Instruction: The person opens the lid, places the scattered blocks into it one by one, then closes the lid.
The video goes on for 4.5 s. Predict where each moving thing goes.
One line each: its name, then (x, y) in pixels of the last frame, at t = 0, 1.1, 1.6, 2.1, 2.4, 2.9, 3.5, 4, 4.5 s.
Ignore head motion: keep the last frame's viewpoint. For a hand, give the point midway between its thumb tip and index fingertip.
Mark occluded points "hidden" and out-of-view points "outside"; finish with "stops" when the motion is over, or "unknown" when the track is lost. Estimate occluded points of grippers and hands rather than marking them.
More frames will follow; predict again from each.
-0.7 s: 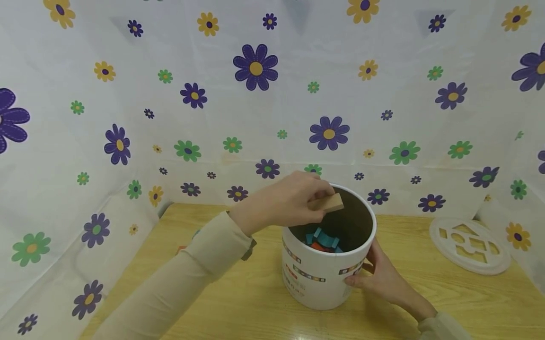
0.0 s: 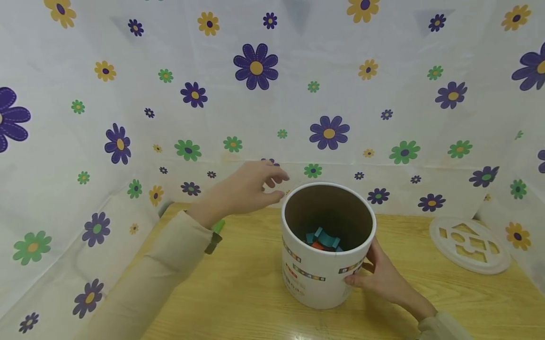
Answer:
green block: (218, 227) (218, 227) (226, 224) (236, 242) (236, 243) (236, 244) (240, 213) (270, 199) (305, 202)
left hand: (276, 187) (217, 218) (221, 226) (232, 243) (233, 243) (233, 244) (243, 211) (273, 200) (304, 202)

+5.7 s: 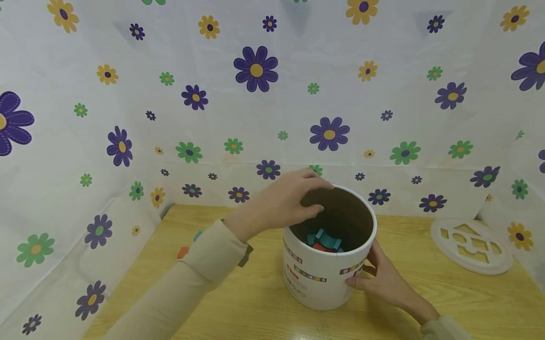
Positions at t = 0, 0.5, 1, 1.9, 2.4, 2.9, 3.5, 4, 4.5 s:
teal block: (198, 236) (198, 236) (198, 236) (203, 239) (204, 238) (207, 237) (224, 218) (250, 202) (271, 196)
left hand: (314, 197) (248, 191) (214, 217) (203, 235) (202, 235) (204, 236) (225, 218) (249, 205) (266, 203)

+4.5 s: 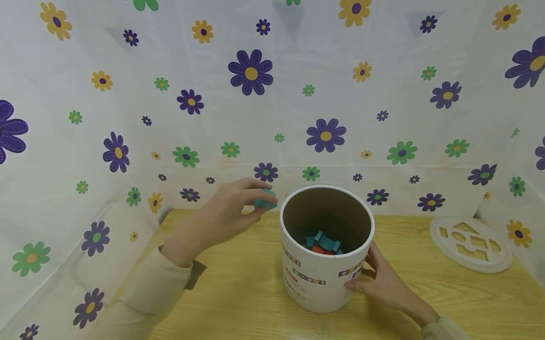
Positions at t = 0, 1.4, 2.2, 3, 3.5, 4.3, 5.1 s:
teal block: (266, 199) (315, 203) hidden hidden hidden hidden hidden
orange-red block: (185, 259) (185, 259) (185, 259) (185, 259) (185, 255) (185, 257) (232, 212)
left hand: (263, 206) (309, 211) (262, 206) (199, 242) (188, 248) (185, 254) (230, 211)

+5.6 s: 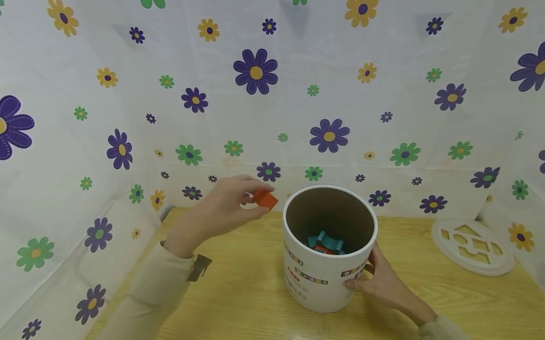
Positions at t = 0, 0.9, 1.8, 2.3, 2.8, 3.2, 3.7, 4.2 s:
orange-red block: (266, 199) (316, 204) (325, 227) hidden hidden hidden hidden hidden
left hand: (263, 201) (309, 205) (320, 201) (294, 188) (274, 222) (287, 240) (292, 238) (293, 235)

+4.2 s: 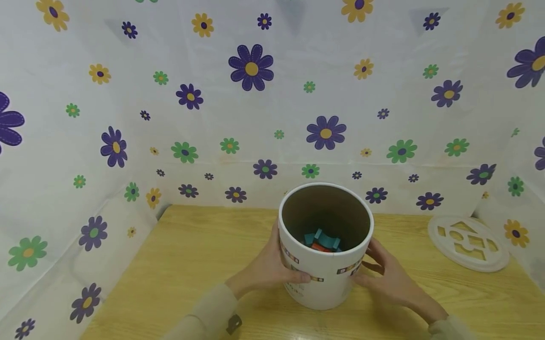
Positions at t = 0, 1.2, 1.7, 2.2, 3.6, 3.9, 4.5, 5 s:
white shape-sorter lid: (468, 243) hidden hidden (463, 244) (347, 201) (332, 208) (325, 214) (326, 215)

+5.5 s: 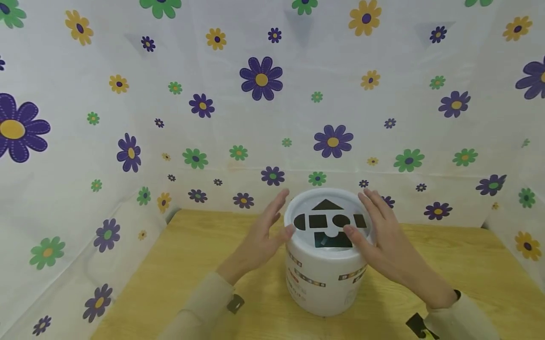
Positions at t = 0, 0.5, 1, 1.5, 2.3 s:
left hand: (282, 206) (290, 207) (306, 198) (307, 200) (297, 220)
right hand: (337, 210) (341, 213) (332, 216) (334, 218) (343, 226)

